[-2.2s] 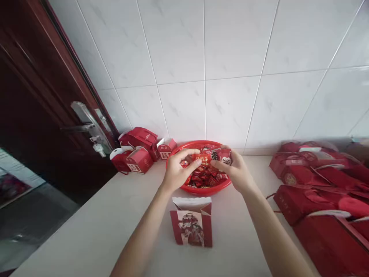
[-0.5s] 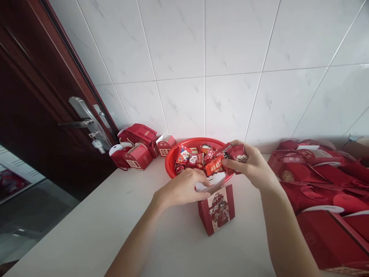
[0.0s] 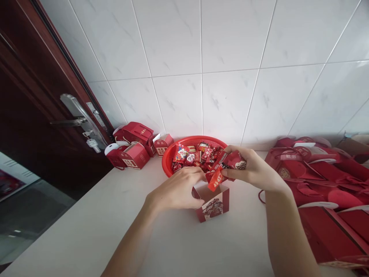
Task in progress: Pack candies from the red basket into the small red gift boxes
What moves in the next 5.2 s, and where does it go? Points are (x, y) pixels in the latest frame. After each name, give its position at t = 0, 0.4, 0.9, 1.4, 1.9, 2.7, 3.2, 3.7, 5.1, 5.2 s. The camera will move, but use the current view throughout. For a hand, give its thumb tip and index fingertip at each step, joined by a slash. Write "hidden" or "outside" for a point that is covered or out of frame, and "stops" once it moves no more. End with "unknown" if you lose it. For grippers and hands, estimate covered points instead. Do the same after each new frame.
bunch of red and orange wrapped candies: (225, 168) (218, 177) (214, 186) (218, 183) (221, 180) (217, 178) (214, 187) (217, 187) (212, 194) hidden
left hand: (203, 198)/(214, 187) (201, 200)/(210, 191) (205, 202)/(206, 193) (203, 202)/(207, 193) (202, 198)/(211, 191) (205, 201)/(211, 192) (205, 202)/(210, 190) (202, 201)/(214, 186) (205, 202)/(211, 191) (205, 202)/(210, 191)
right hand: (220, 170)/(221, 163) (220, 178)/(215, 173) (215, 191)/(215, 187) (218, 191)/(220, 187) (217, 187)/(216, 182) (212, 188)/(206, 181) (216, 194)/(211, 192) (216, 191)/(213, 196) (217, 187)/(206, 194) unknown

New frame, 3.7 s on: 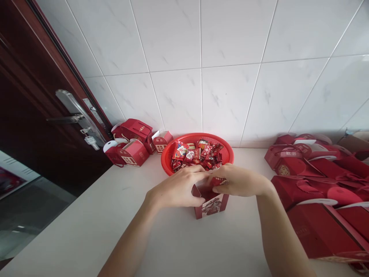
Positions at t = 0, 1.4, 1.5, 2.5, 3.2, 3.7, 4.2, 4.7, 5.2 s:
tall red gift box with bride illustration: (210, 200) (213, 198) (212, 198) (215, 201) (218, 213) (212, 208) (211, 193) (203, 183) (207, 181)
bunch of red and orange wrapped candies: (216, 185) (211, 191) hidden hidden (217, 207) hidden hidden hidden hidden
left hand: (201, 198)/(213, 183) (204, 199)/(210, 188) (204, 199)/(210, 188) (212, 208)/(221, 193) (207, 209)/(226, 185) (212, 202)/(210, 171) (203, 167)/(204, 153) (199, 158)/(197, 151) (196, 156)/(193, 150)

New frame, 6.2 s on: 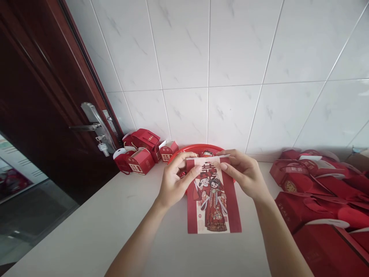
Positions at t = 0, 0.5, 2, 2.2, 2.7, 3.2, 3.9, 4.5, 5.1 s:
tall red gift box with bride illustration: (213, 195) (211, 196) (211, 189) (209, 188) (210, 187) (209, 190) (213, 191) (212, 195) (213, 197)
left hand: (201, 166)/(197, 158) (199, 166)/(194, 163) (199, 162)/(192, 175) (198, 162)/(189, 177) (199, 163)/(197, 173) (204, 165)/(202, 170) (204, 166)/(204, 163) stops
right hand: (220, 163)/(216, 159) (220, 155)/(214, 159) (221, 157)/(219, 164) (222, 156)/(218, 161) (220, 160)/(219, 165) (217, 163)/(216, 166) (216, 166)/(217, 172) (216, 169)/(217, 173) (216, 170)/(220, 176)

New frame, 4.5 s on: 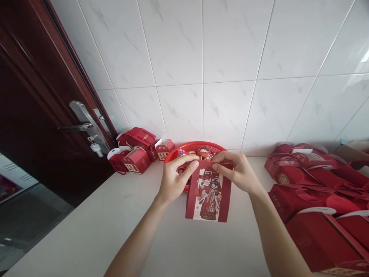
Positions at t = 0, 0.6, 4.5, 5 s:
left hand: (198, 162)/(200, 159) (199, 162)/(201, 160) (161, 143)/(161, 143) (164, 146)/(161, 147)

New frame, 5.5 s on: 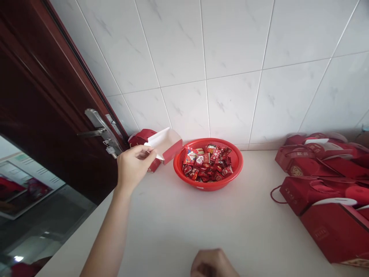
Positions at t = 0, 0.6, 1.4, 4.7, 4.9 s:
small red house-shaped gift box: (166, 145) (228, 210) (236, 219) (216, 208) (216, 208)
left hand: (154, 151)/(154, 153) (224, 246)/(231, 256) (213, 240)/(222, 220) (199, 170)/(201, 170) unknown

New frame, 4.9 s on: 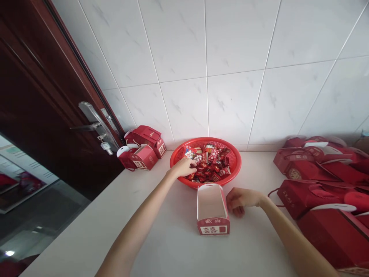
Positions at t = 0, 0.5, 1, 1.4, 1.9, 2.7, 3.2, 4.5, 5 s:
red and white wrapped candy: hidden hidden hidden hidden (198, 158) (212, 154) (213, 159) (210, 162) (210, 164)
right hand: (231, 210)/(232, 213) (224, 204)/(226, 207) (223, 204)/(227, 205) (228, 163)/(230, 168) (203, 159)/(205, 158) (217, 152)/(218, 150) (218, 156)/(216, 154) (211, 168)/(214, 168) (217, 164)/(214, 165)

